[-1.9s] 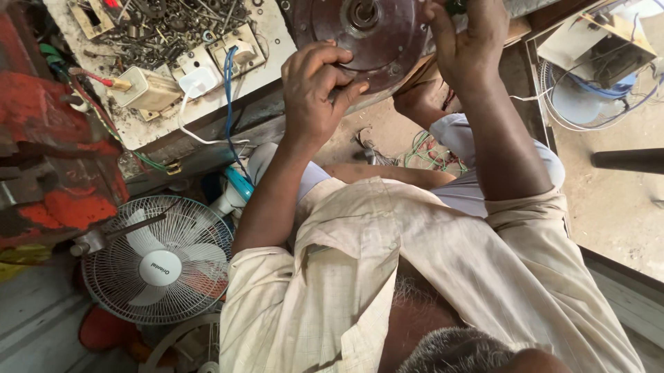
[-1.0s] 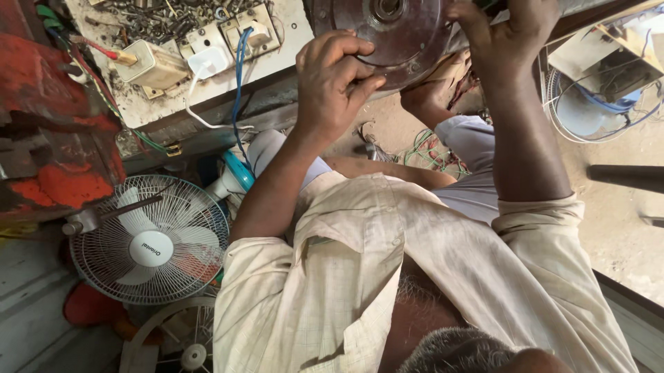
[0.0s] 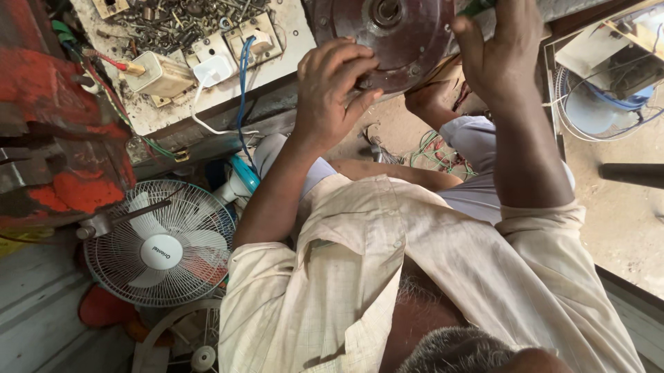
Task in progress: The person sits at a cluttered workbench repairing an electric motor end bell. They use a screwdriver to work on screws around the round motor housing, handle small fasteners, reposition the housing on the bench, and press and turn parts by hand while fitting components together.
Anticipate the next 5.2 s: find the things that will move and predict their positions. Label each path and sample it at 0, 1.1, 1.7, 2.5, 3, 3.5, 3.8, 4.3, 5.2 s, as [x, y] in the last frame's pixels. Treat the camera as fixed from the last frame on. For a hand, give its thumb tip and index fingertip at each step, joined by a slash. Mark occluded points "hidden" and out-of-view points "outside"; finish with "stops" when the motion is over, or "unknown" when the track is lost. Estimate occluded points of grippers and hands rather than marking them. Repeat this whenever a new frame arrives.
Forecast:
green-handled screwdriver: hidden [480, 12] [482, 6] [482, 6] [484, 2] [487, 3] [484, 5] [498, 1] outside
left hand: [377, 92]/[369, 75] [372, 88]/[367, 79] [380, 90]/[366, 73] [380, 82]/[363, 71] [381, 84]/[367, 73] [380, 81]/[366, 74] [376, 78]/[361, 69] [367, 122]/[360, 117] [375, 153]/[368, 148]

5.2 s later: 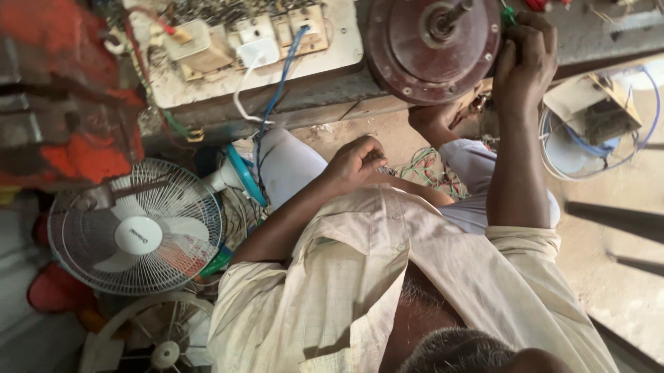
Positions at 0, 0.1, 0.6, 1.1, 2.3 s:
green-handled screwdriver: [507, 15] [506, 9] [510, 28] [510, 28] hidden
left hand: [384, 162]/[378, 156] [382, 162]/[377, 157] [386, 170]/[384, 158] [359, 154]/[359, 140] [377, 192]/[380, 178]
right hand: [517, 44]/[516, 31] [513, 41]/[511, 25] [410, 161]/[423, 143] [366, 151]/[363, 141] [387, 193]/[390, 189]

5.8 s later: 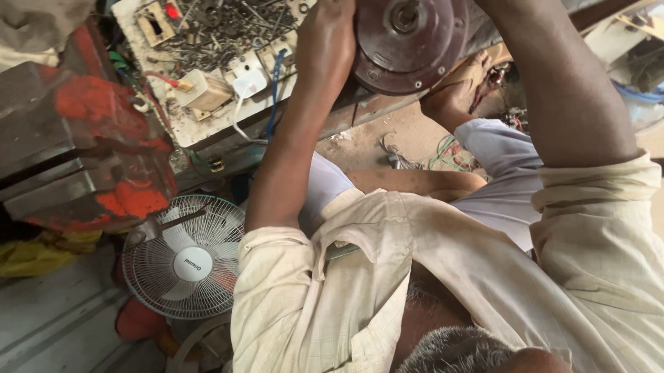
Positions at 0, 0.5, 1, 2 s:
left hand: [342, 14]/[348, 2] outside outside [368, 1]/outside

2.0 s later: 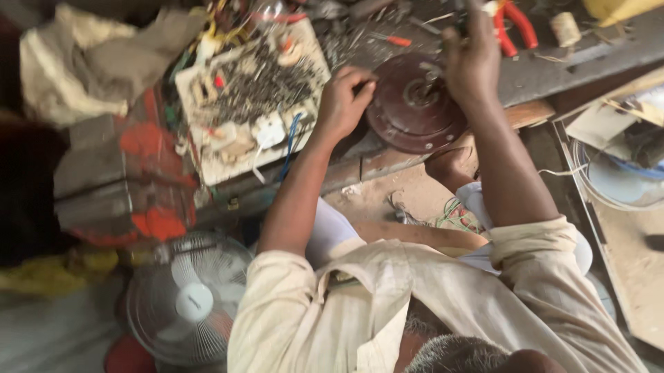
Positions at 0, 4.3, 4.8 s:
round maroon motor housing: [417, 102] [408, 118] [411, 118]
left hand: [372, 85]/[374, 78] [393, 115]/[379, 75] unknown

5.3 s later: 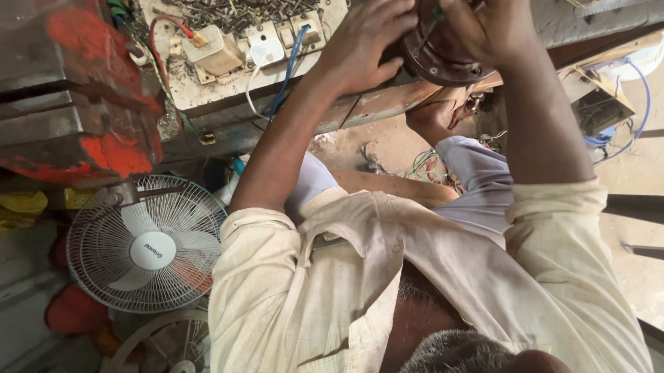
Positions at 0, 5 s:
round maroon motor housing: [448, 41] [454, 57]
green-handled screwdriver: [437, 16] [504, 46]
left hand: [398, 64]/[412, 20] [425, 88]/[453, 29]
right hand: [460, 8]/[455, 2] [501, 63]/[516, 53]

